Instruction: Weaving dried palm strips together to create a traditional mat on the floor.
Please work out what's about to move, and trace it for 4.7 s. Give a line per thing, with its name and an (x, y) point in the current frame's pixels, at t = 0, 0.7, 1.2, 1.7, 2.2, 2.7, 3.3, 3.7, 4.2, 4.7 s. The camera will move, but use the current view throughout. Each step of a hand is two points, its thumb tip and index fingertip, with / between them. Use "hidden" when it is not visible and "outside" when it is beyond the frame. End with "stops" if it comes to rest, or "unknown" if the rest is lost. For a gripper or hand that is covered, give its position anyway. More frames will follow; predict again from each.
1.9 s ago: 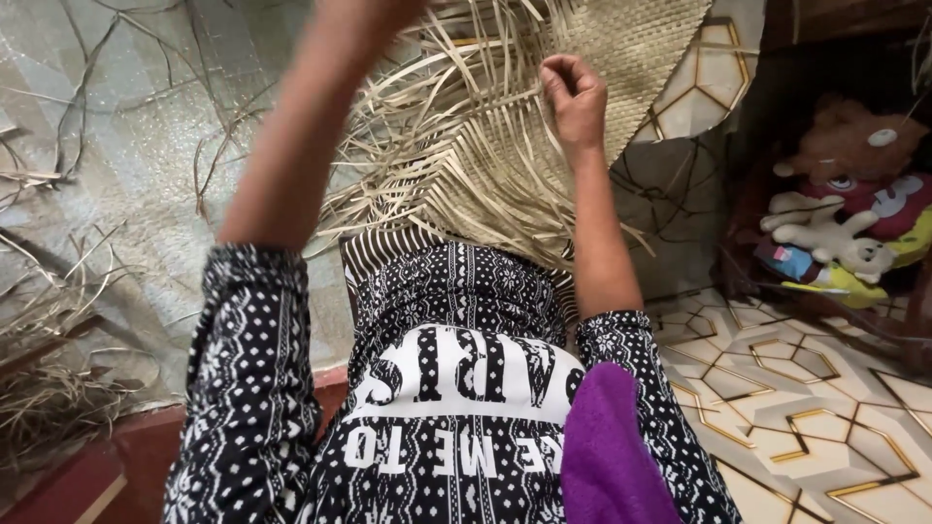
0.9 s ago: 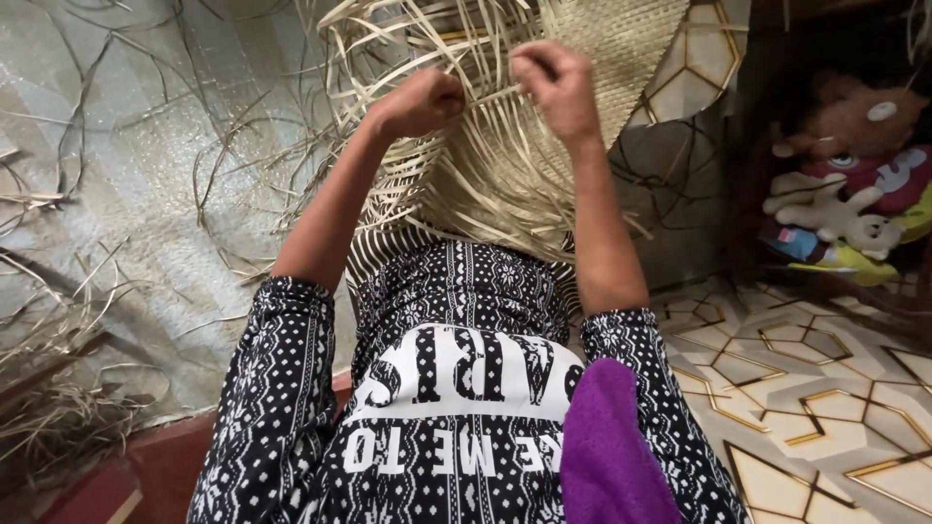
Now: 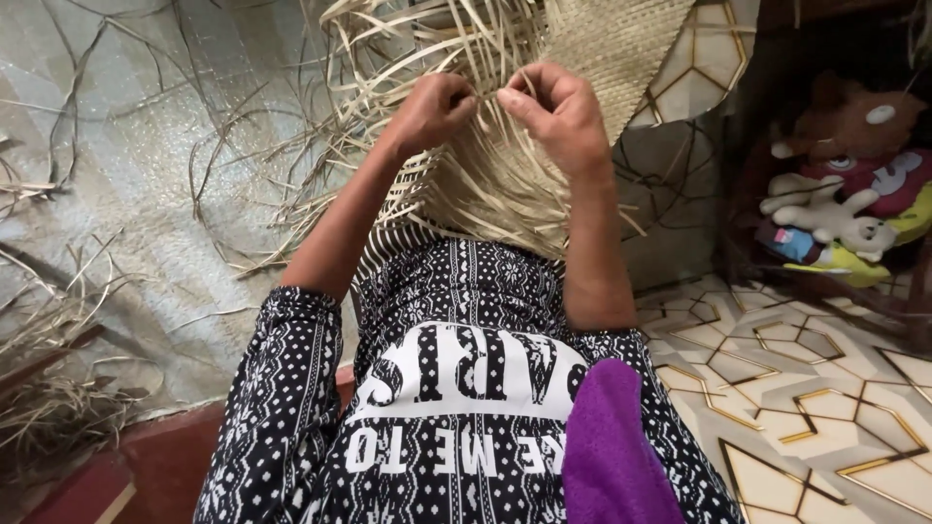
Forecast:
left hand: (473, 108)/(469, 119) (479, 101)/(471, 116) (476, 101)/(478, 112) (483, 96)/(483, 107) (489, 109)/(489, 115) (487, 91)/(491, 103) (487, 108)/(485, 118) (492, 97)/(495, 108) (485, 96)/(487, 96) (501, 96)/(500, 105)
right hand: (504, 103)/(506, 100) (497, 71)/(488, 73) (481, 99)/(490, 99) (495, 112)/(500, 124) (505, 76)/(502, 84) (490, 107)/(517, 111) (506, 77)/(507, 88) (493, 91)/(511, 75) (486, 111)/(509, 112) (512, 103)/(520, 105)

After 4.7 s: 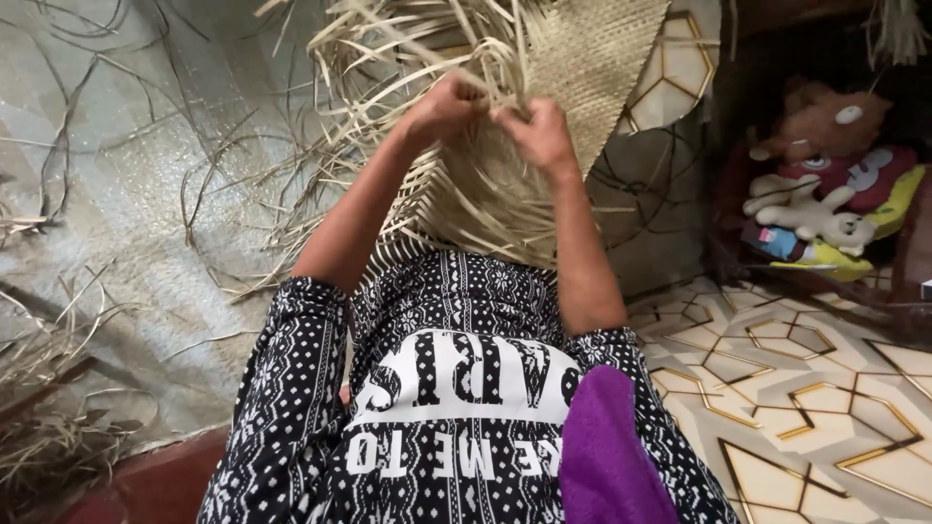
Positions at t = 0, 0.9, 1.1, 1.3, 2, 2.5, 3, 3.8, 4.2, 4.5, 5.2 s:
left hand: (487, 109)/(486, 118) (495, 106)/(489, 108) (499, 105)/(488, 113) (496, 112)/(498, 114) (497, 101)/(493, 106) (501, 97)/(503, 106) (498, 108)/(503, 112) (506, 106)/(510, 108) (505, 104)/(507, 109) (504, 93)/(506, 96) (514, 101)/(506, 101)
right hand: (497, 115)/(505, 117) (507, 111)/(520, 114) (511, 117)/(530, 125) (511, 101)/(512, 99) (499, 117)/(508, 101) (524, 98)/(527, 102) (502, 91)/(510, 78) (523, 90)/(523, 89) (511, 86)/(512, 63) (514, 116)/(527, 107) (522, 68)/(521, 54)

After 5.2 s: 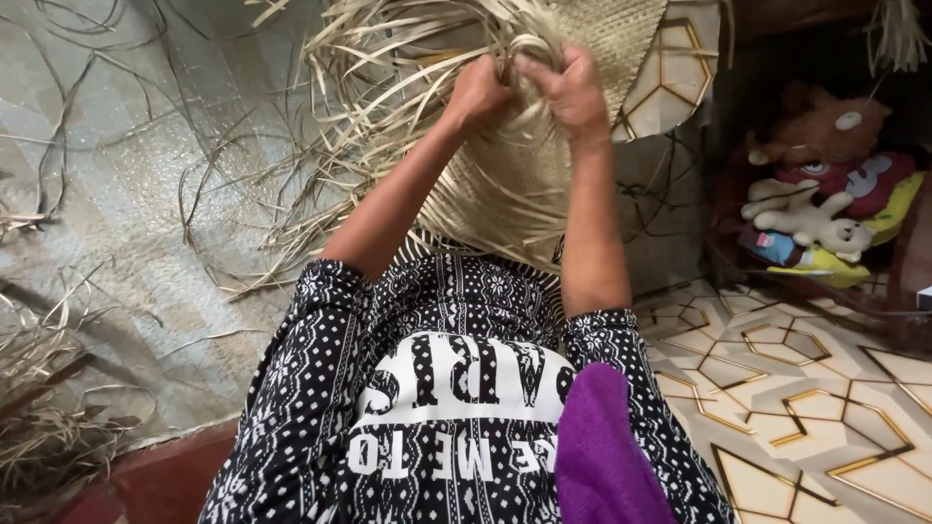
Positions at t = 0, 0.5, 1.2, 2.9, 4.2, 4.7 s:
partly woven palm mat with loose strips: (494, 128) (494, 128) (496, 123) (501, 117) (532, 105) (525, 106)
left hand: (515, 101)/(507, 100) (491, 96)/(502, 93) (501, 66)/(502, 87) (514, 165)/(532, 99) (532, 146)/(537, 100) (532, 142)/(536, 96)
right hand: (523, 67)/(522, 53) (520, 79)/(521, 56) (463, 125)/(486, 109) (498, 178)/(527, 142) (563, 86)/(595, 52) (579, 45)/(604, 10)

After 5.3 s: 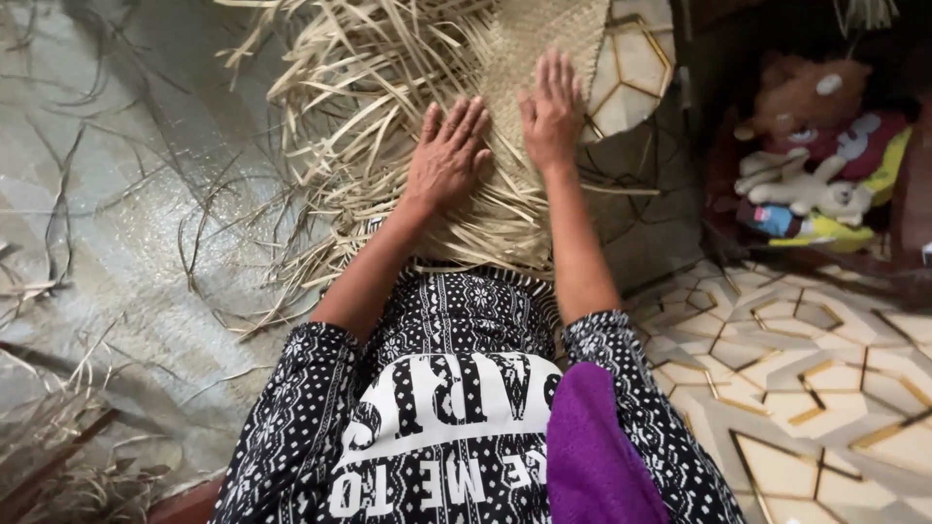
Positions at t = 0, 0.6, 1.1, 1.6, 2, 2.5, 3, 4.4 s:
left hand: (491, 149)/(485, 108) (490, 145)/(487, 105) (490, 145)/(486, 106) (489, 144)/(484, 105) (489, 144)/(484, 105) (485, 158)/(491, 119) (490, 178)/(497, 133) (485, 169)/(495, 126)
right hand: (521, 90)/(543, 56) (547, 155)/(562, 130) (548, 115)/(576, 89) (545, 108)/(579, 76) (542, 109)/(590, 63) (526, 98)/(512, 78) (487, 99)/(480, 104) (504, 110)/(503, 111)

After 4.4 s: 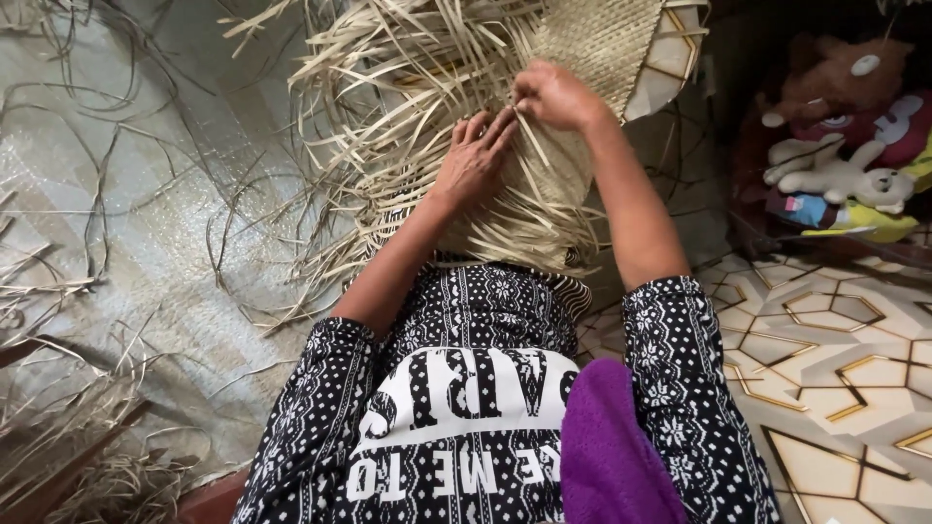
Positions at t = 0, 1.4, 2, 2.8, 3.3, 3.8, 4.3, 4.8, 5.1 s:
partly woven palm mat with loose strips: (507, 124) (503, 122) (501, 130) (496, 130) (488, 133) (481, 135) (481, 136) stops
left hand: (502, 161)/(514, 119) (501, 136)/(530, 112) (152, 102)/(141, 89) (457, 124)/(440, 135) (445, 130)/(442, 142) (441, 134)/(442, 142) (453, 130)/(450, 144) (451, 124)/(453, 131) (449, 127)/(449, 141)
right hand: (523, 102)/(522, 103) (589, 19)/(591, 24) (522, 102)/(526, 97) (526, 97)/(524, 99) (464, 103)/(460, 98) (451, 108)/(454, 111) (467, 147)/(467, 147) (465, 127)/(462, 130) (449, 77)/(444, 80)

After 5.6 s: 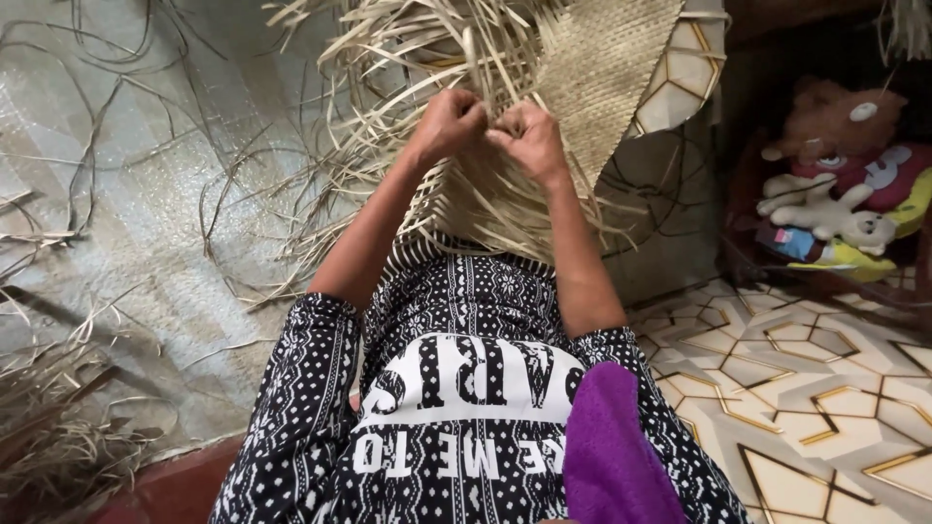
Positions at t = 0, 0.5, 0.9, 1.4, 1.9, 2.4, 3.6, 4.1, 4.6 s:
left hand: (480, 116)/(483, 126) (490, 113)/(488, 123) (484, 111)/(490, 119) (489, 110)/(488, 118) (494, 115)/(496, 119) (490, 111)/(494, 120) (506, 111)/(509, 120) stops
right hand: (489, 137)/(500, 133) (504, 120)/(508, 129) (502, 78)/(506, 76) (501, 111)/(506, 110) (513, 96)/(512, 98) (501, 109)/(504, 101) (507, 113)/(520, 103) (520, 128)/(529, 142) (529, 101)/(529, 97)

